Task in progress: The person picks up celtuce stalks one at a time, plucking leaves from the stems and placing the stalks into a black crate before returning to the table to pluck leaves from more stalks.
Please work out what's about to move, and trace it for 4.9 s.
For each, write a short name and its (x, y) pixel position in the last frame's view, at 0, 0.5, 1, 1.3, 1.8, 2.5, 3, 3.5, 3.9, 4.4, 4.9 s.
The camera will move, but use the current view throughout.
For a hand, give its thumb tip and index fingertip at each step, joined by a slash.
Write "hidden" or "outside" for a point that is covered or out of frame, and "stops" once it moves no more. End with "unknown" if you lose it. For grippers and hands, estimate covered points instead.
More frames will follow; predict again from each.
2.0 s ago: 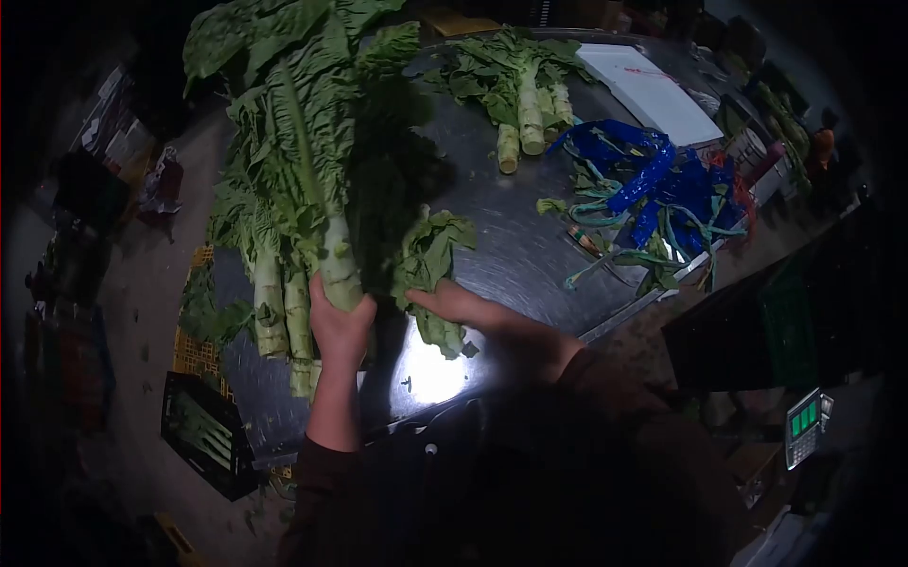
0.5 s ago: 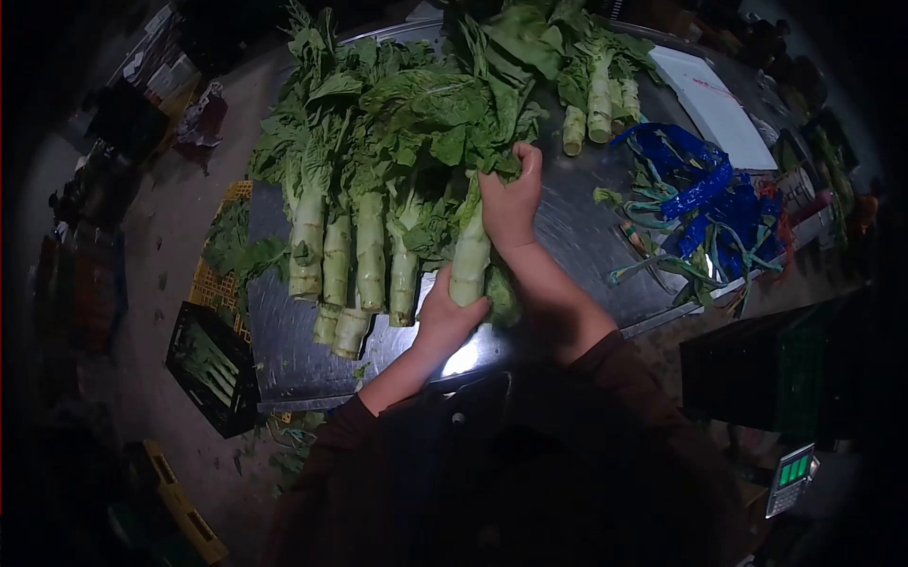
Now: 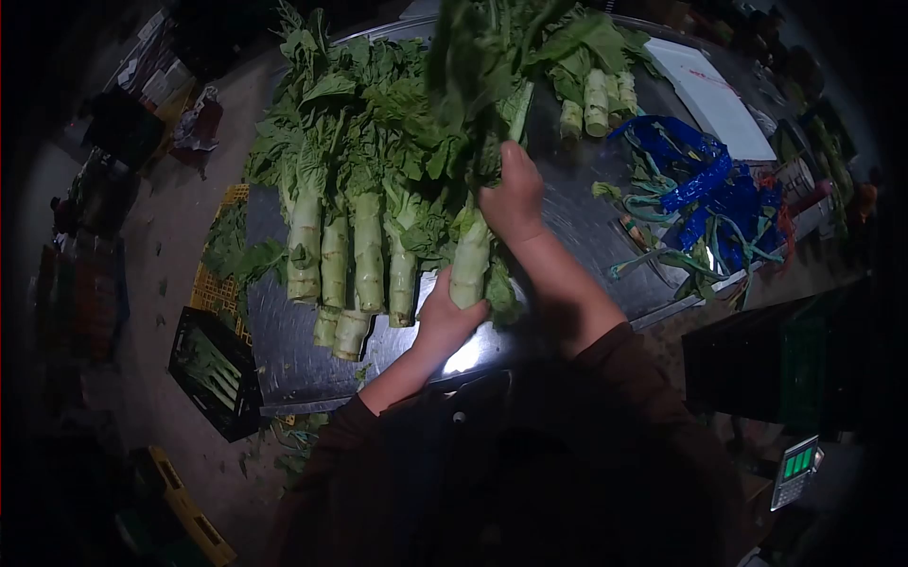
long celtuce stalk with broad leaves: (478, 191) (449, 124) (425, 143) (475, 153) (446, 163) (458, 164) (442, 159) (431, 205) (433, 209) (346, 118) (532, 190)
bunch of torn celtuce leaves: (490, 78) (508, 202) (504, 266) stops
small celtuce leaf: hidden hidden hidden (541, 109) (573, 167) hidden hidden hidden hidden hidden hidden
long narrow celtuce leaf: hidden hidden hidden hidden hidden (548, 67) (560, 184) (510, 228) (510, 228) (510, 228) hidden
broad celtuce leaf piece: hidden hidden hidden hidden hidden hidden hidden hidden (618, 91) (581, 238) (580, 256)
left hand: (483, 302)/(458, 266) (445, 275)/(457, 263) (421, 307)/(443, 264) (458, 316)/(452, 266) (453, 301)/(442, 266) (427, 297)/(406, 263) (443, 308)/(435, 271) (394, 359)/(401, 317) (398, 361)/(400, 322) (372, 340)/(383, 285) (444, 333)/(425, 277)
right hand: (481, 174)/(499, 143) (486, 212)/(485, 189) (495, 174)/(493, 171) (504, 130)/(488, 146) (492, 166)/(485, 181) (485, 146)/(501, 157) (529, 189)/(517, 199) (579, 96)/(594, 82) (640, 83)/(632, 78) (622, 188)/(626, 176) (515, 188)/(498, 191)

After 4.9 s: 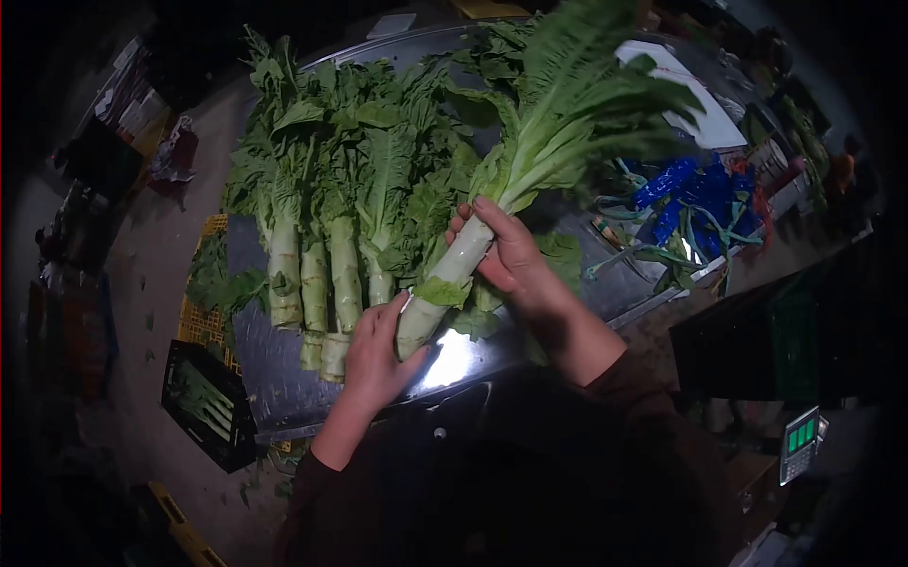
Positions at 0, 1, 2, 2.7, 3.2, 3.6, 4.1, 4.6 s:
long celtuce stalk with broad leaves: (497, 201) (443, 185) (408, 176) (497, 237) (659, 366) (707, 504) (764, 516) (730, 501)
left hand: (423, 348)/(400, 295) (389, 336)/(365, 301) (384, 345)/(357, 308) (394, 406)/(425, 373) (566, 452)/(572, 431) (649, 496)/(649, 485) (735, 445)/(718, 449) (698, 451)/(684, 456)
right hand: (479, 202)/(464, 206) (455, 193)/(456, 192) (385, 270)/(395, 256) (559, 357)/(564, 343) (649, 451)/(662, 441) (681, 494)/(693, 485) (723, 503)/(732, 502) (703, 511)/(699, 500)

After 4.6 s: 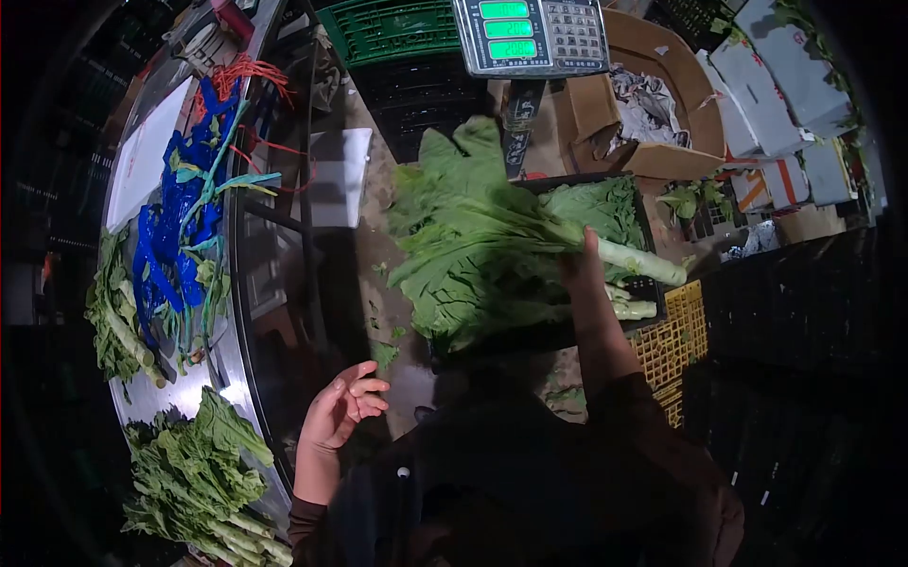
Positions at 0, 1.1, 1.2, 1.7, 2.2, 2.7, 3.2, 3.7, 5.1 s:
handful of torn leaf tips: hidden hidden hidden hidden hidden (503, 310) (506, 304) (508, 298) (485, 270)
left hand: (340, 379)/(373, 366) (360, 372)/(387, 364) (360, 373)/(386, 365) (370, 365)/(394, 359) (454, 274)/(456, 275) (513, 281)/(517, 289) (510, 277)/(515, 287) (526, 313)/(519, 310) (482, 255)/(468, 261)
right hand: (588, 228)/(571, 225) (511, 184)/(534, 176) (518, 174)/(538, 173) (504, 159)/(518, 147) (504, 271)/(491, 252) (513, 322)/(509, 296) (530, 263)/(533, 244) (524, 226)/(529, 214) (502, 267)/(505, 259)

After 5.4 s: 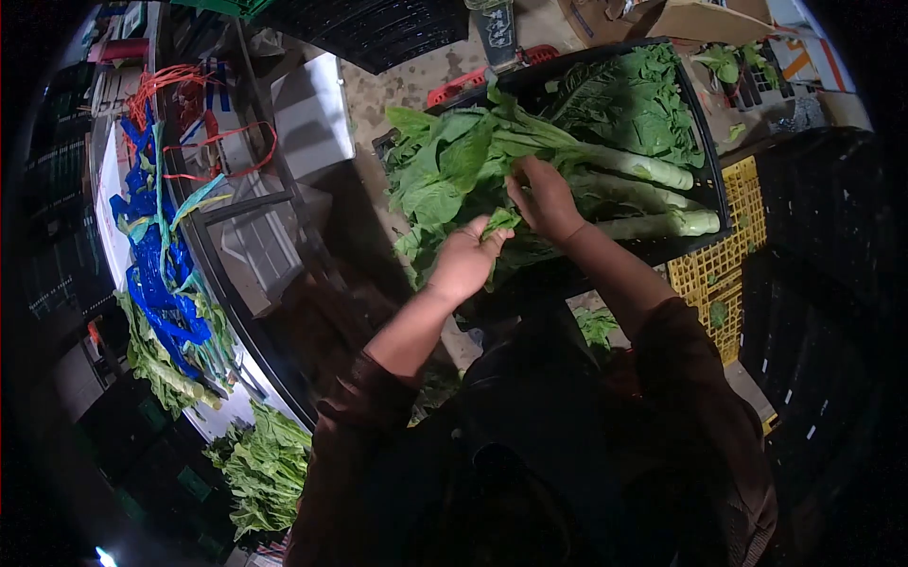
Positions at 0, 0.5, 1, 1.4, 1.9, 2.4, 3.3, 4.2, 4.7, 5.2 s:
handful of torn leaf tips: (498, 223) (391, 224) (382, 259) (393, 285) (408, 295) (404, 307) hidden hidden (445, 347) (429, 361)
left hand: (500, 233)/(502, 236) (416, 219)/(413, 214) (402, 253)/(401, 260) (410, 282)/(410, 285) (423, 293)/(424, 294) (421, 305)/(418, 302) (461, 172)/(458, 145) (451, 261)/(449, 228) (451, 352)/(445, 327) (435, 366)/(429, 345)
right hand: (507, 186)/(511, 174) (488, 131)/(503, 102) (481, 86)/(506, 54) (460, 79)/(498, 48) (435, 174)/(435, 152) (435, 144)/(447, 131) (618, 141)/(625, 144) (521, 103)/(547, 75) (452, 144)/(458, 122) (454, 152)/(456, 116)

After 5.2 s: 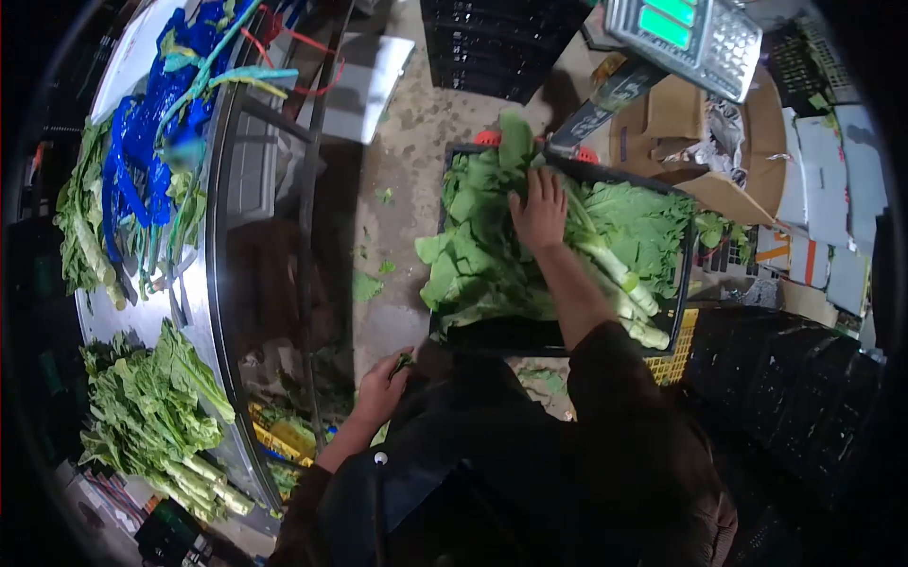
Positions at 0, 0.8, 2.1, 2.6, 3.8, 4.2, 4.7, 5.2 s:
slender leafy celtuce stalk: hidden hidden hidden hidden (152, 465) (138, 461) (159, 448) (164, 462)
thick celtuce stalk with a leaf scrap on its stem: hidden hidden hidden (161, 525) (148, 491) (156, 474) (157, 478) (160, 471)
handful of torn leaf tips: (402, 364) (375, 380) (289, 450) hidden hidden hidden hidden hidden
left hand: (405, 372)/(407, 349) (384, 384)/(384, 368) (272, 440)/(266, 425) (203, 503)/(188, 496) (183, 501)/(178, 506) (188, 487)/(180, 495) (186, 496)/(173, 498) (197, 502)/(183, 495)
right hand: (516, 195)/(535, 169) (502, 184)/(519, 175) (298, 462)/(269, 422) (189, 457)/(168, 460) (177, 491)/(187, 492) (152, 469)/(164, 475) (176, 459)/(188, 461) (190, 464)/(198, 457)

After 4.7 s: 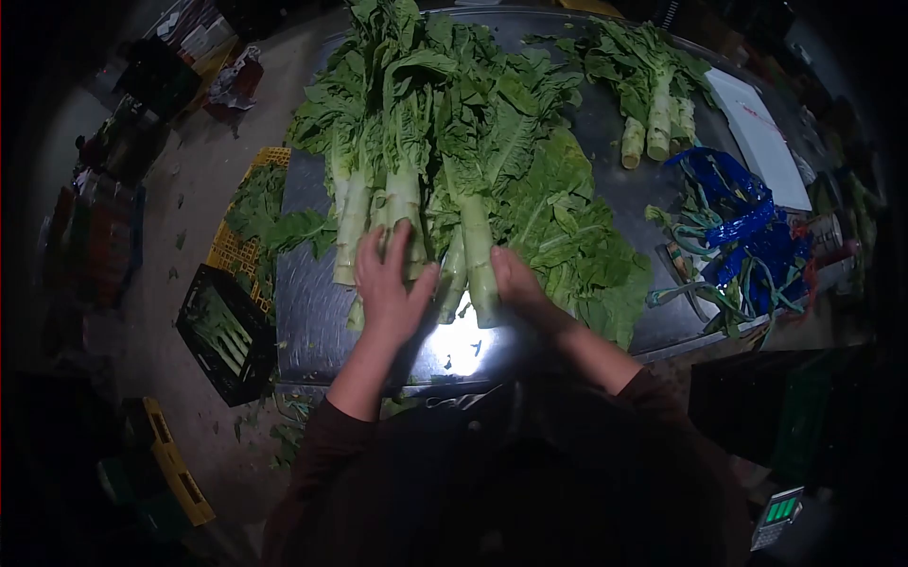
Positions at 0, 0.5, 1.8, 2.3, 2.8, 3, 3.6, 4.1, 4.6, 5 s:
slender leafy celtuce stalk: (468, 191) (443, 196) stops
celtuce stalk with crinkled leaves: (490, 191) (490, 191) (520, 214) (532, 204) (541, 186) (527, 192) (524, 186) (518, 193) (533, 199) (569, 181)
left hand: (437, 272)/(411, 228) (443, 304)/(450, 274) (526, 317)/(518, 285) (520, 328)/(504, 300) (524, 311)/(501, 269) (508, 306)/(489, 264) (497, 297)/(484, 249) (493, 300)/(481, 249) (527, 329)/(523, 285) (500, 344)/(531, 305)
right hand: (490, 251)/(477, 265) (468, 264)/(466, 270) (495, 286)/(497, 234) (529, 213)/(522, 220) (565, 151)/(537, 175) (577, 148)/(538, 164) (592, 143)/(559, 134) (549, 141)/(529, 136) (606, 144)/(551, 136) (562, 171)/(519, 163)

